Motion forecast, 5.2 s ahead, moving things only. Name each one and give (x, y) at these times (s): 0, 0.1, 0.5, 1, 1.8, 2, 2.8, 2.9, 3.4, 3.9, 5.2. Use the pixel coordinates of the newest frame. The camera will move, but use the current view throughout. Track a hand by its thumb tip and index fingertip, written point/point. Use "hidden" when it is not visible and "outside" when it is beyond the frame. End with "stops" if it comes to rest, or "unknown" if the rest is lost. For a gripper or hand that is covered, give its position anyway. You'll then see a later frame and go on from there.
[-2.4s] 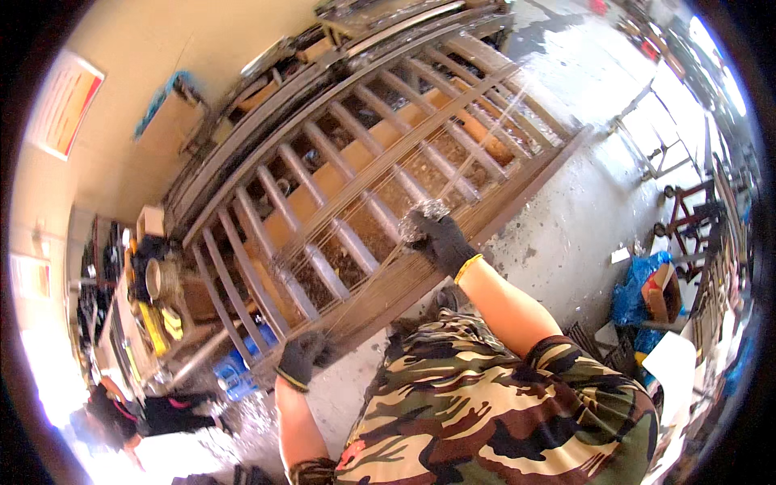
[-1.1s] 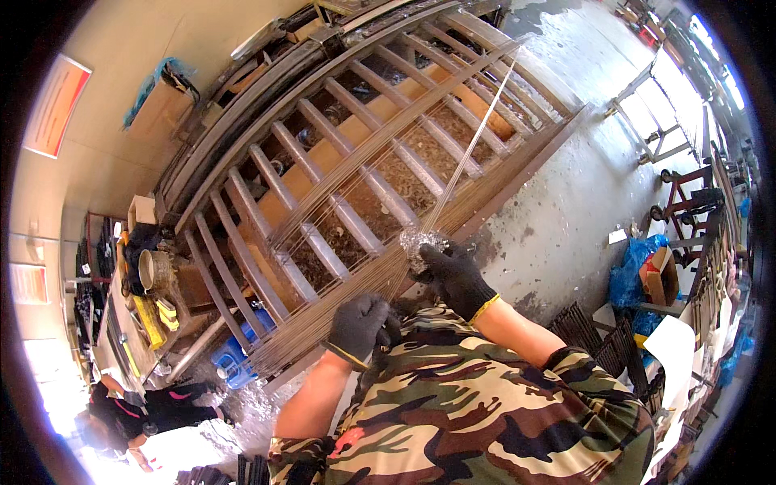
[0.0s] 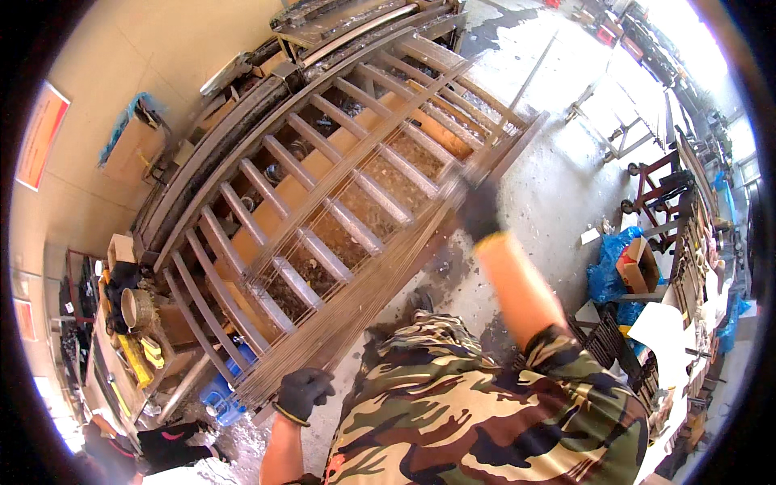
steel wool scrubber: (457, 186) (484, 148) (492, 133) (416, 212) (397, 220) (422, 192) (423, 190) (488, 116) (503, 126) (514, 129) (381, 229)
bunch of thin metal rods: (439, 221) (436, 222) (424, 234) (417, 223) (409, 203) (414, 217) (394, 235) (385, 255) (367, 286) (309, 314) hidden
left hand: (326, 376)/(331, 379) (327, 381)/(332, 383) (331, 369)/(335, 372) (345, 343)/(343, 344) (355, 330)/(360, 327) (341, 339)/(343, 336) (315, 361)/(310, 356) (302, 375)/(299, 370) (274, 376)/(273, 371) (265, 364)/(266, 361) (299, 251)/(295, 244)
right hand: (450, 176)/(450, 174) (479, 142)/(467, 144) (478, 139)/(468, 143) (426, 189)/(421, 189) (401, 208)/(396, 211) (420, 188)/(413, 182) (437, 173)/(428, 172) (477, 123)/(464, 129) (491, 126)/(481, 121) (512, 120)/(502, 120) (374, 224)/(380, 233)

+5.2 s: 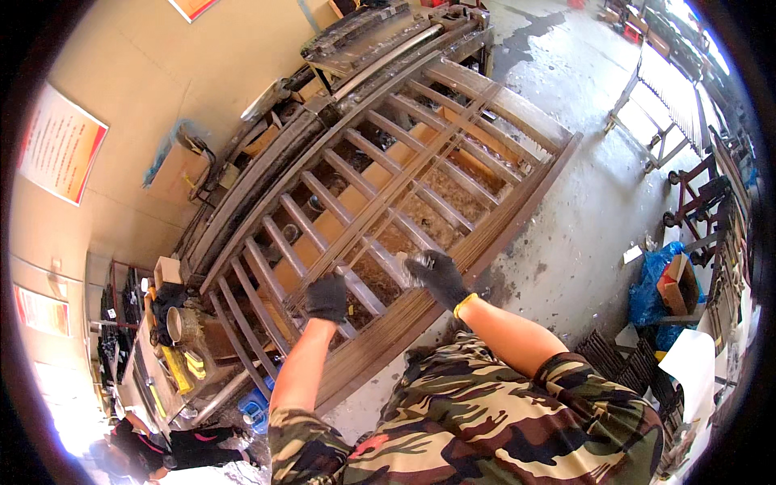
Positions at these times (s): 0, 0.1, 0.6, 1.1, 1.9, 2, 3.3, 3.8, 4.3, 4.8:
steel wool scrubber: (412, 267) (412, 244) (417, 247) (399, 302) (408, 311) (408, 311) (453, 248) (446, 242) (497, 190) (438, 264)
bunch of thin metal rods: (398, 198) (414, 217) (419, 256) (425, 268) (434, 266) (434, 265) (450, 267) (439, 266) (456, 266) (442, 269)
left hand: (338, 282)/(335, 276) (349, 302)/(346, 296) (304, 392)/(301, 387) (353, 368)/(360, 377) (378, 382)/(379, 379) (379, 382)/(380, 378) (366, 397)/(371, 400) (365, 394)/(372, 398) (359, 409)/(367, 409) (369, 396)/(373, 397)
right hand: (405, 263)/(412, 270) (404, 239)/(408, 253) (414, 234)/(416, 248) (402, 289)/(398, 299) (411, 303)/(406, 312) (410, 304)/(406, 316) (453, 237)/(466, 215) (456, 240)/(446, 236) (501, 175)/(493, 179) (449, 240)/(451, 228)

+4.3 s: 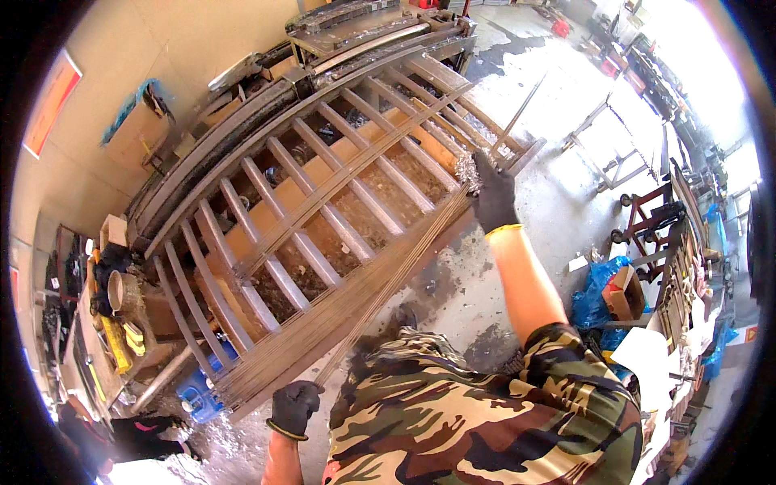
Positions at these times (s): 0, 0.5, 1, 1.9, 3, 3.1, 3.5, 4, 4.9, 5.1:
steel wool scrubber: (470, 171) (406, 235) (449, 178) (360, 280) (361, 263) (360, 257) (418, 159) (445, 147) (367, 226) (331, 293)
bunch of thin metal rods: (427, 235) (409, 240) (415, 237) (384, 250) (376, 240) (370, 242) (372, 243) (370, 304) (340, 283) (336, 284)
left hand: (313, 389)/(321, 389) (323, 375)/(327, 376) (325, 379)/(323, 379) (341, 329)/(342, 329) (313, 357)/(316, 362) (306, 363)/(312, 371) (296, 384)/(297, 384) (310, 387)/(305, 376) (299, 375)/(296, 368) (301, 362)/(298, 357)
right hand: (477, 157)/(468, 160) (419, 212)/(421, 202) (446, 168)/(438, 172) (364, 265)/(360, 272) (358, 253)/(355, 254) (356, 250)/(355, 250) (424, 144)/(412, 141) (436, 141)/(425, 126) (369, 225)/(361, 218) (326, 282)/(321, 280)

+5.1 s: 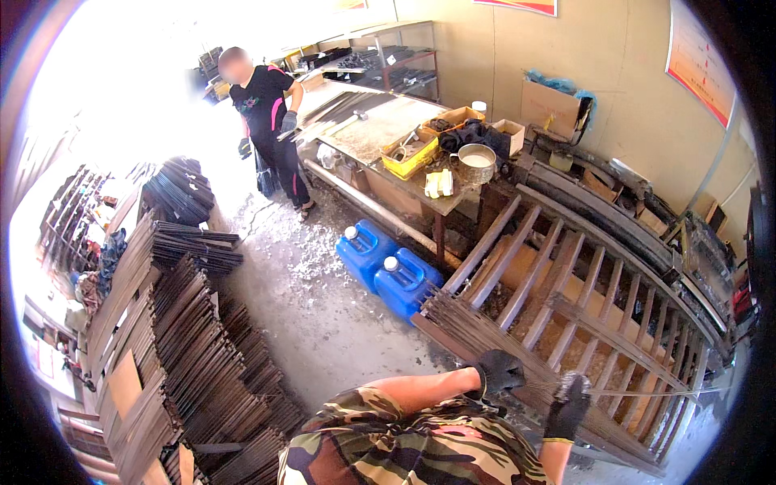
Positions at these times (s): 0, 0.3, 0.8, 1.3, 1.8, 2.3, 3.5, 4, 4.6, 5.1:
steel wool scrubber: (570, 387) (651, 402) (572, 374) (639, 398) (609, 385) (683, 448) (579, 397) (581, 396) (599, 397) (605, 397)
bunch of thin metal rods: (589, 392) (566, 399) (580, 388) (601, 396) (584, 383) (545, 356) hidden hidden hidden hidden
bunch of thin metal rods: hidden hidden hidden hidden hidden hidden (625, 349) (626, 355) (602, 385) (604, 399)
left hand: (517, 385)/(514, 379) (486, 379)/(483, 375) (521, 386)/(526, 378) (497, 372)/(493, 374) (491, 336)/(488, 329) (501, 340)/(492, 334) (575, 329)/(578, 319) (573, 327)/(570, 324) (562, 339)/(558, 336) (544, 387)/(546, 370)
right hand: (579, 381)/(577, 375) (650, 401)/(656, 390) (567, 388)/(571, 374) (645, 391)/(645, 385) (616, 381)/(616, 379) (684, 450)/(690, 441) (576, 395)/(582, 398) (578, 394)/(582, 396) (597, 395)/(599, 389) (622, 391)/(615, 389)

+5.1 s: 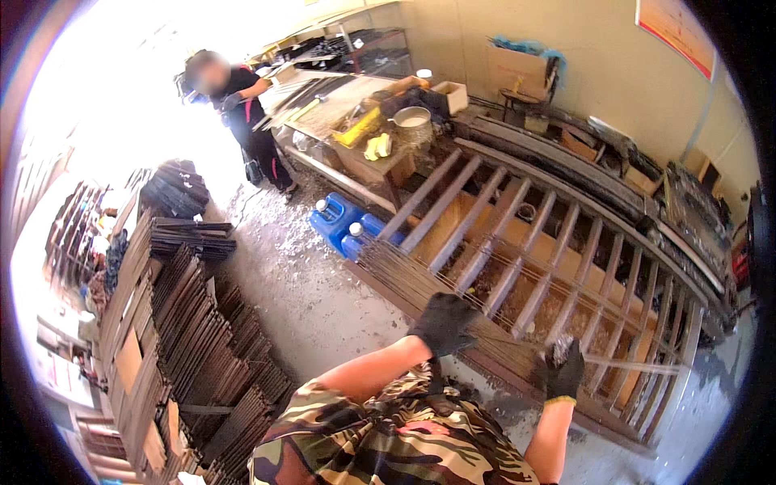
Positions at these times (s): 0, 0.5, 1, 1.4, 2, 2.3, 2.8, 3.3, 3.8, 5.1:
steel wool scrubber: (561, 350) (543, 341) (499, 346) (531, 343) (537, 341) (529, 340) (513, 388) (493, 369) (511, 375) (505, 366)
bunch of thin metal rods: (553, 350) (547, 345) (525, 349) (559, 354) (560, 351) (556, 351) (553, 361) (551, 367) (555, 365) (566, 373)
left hand: (471, 333)/(472, 314) (466, 310)/(467, 320) (445, 356)/(456, 350) (445, 325)/(440, 328) (450, 312)/(436, 320) (457, 323)/(446, 331) (470, 337)/(459, 346) (482, 353)/(469, 360) (487, 353)/(473, 361) (479, 363)/(467, 368)
right hand: (581, 344)/(573, 341) (560, 335)/(551, 336) (484, 347)/(498, 341) (544, 339)/(531, 340) (549, 341)/(536, 339) (542, 340)/(528, 338) (514, 390)/(517, 383) (498, 366)/(493, 359) (524, 383)/(518, 369) (500, 368)/(500, 356)

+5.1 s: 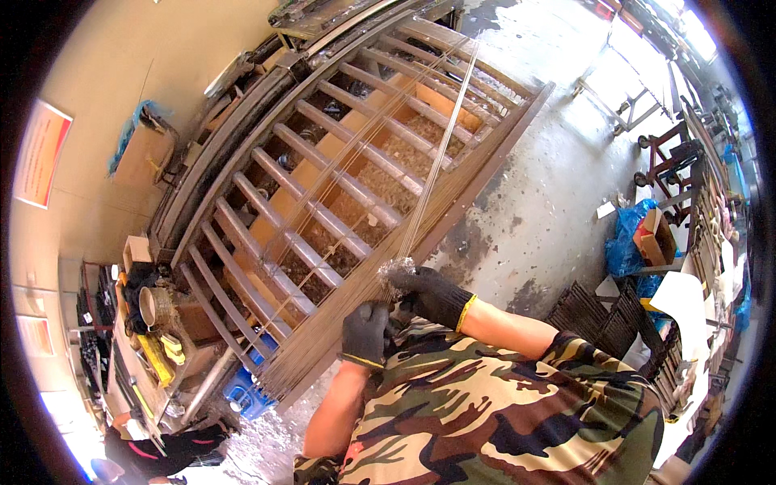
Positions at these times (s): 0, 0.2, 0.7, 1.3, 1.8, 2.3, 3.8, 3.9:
steel wool scrubber: (395, 275) (394, 280) (417, 219) (458, 129) (452, 105) (380, 183) (401, 189) (400, 186)
bunch of thin metal rods: (422, 202) (422, 206) (422, 203) (411, 212) (399, 215) (364, 229) (381, 241) (380, 241)
left hand: (384, 306)/(389, 317) (384, 308)/(387, 324) (361, 355)/(361, 350) (330, 373)/(341, 382) (328, 379)/(336, 383) (325, 373)/(333, 375) (349, 340)/(353, 338) (347, 341)/(352, 339)
right hand: (395, 282)/(383, 278) (390, 279)/(383, 285) (409, 219)/(401, 213) (442, 129)/(434, 131) (441, 94)/(440, 94) (370, 180)/(370, 184) (393, 184)/(388, 179) (395, 182)/(389, 177)

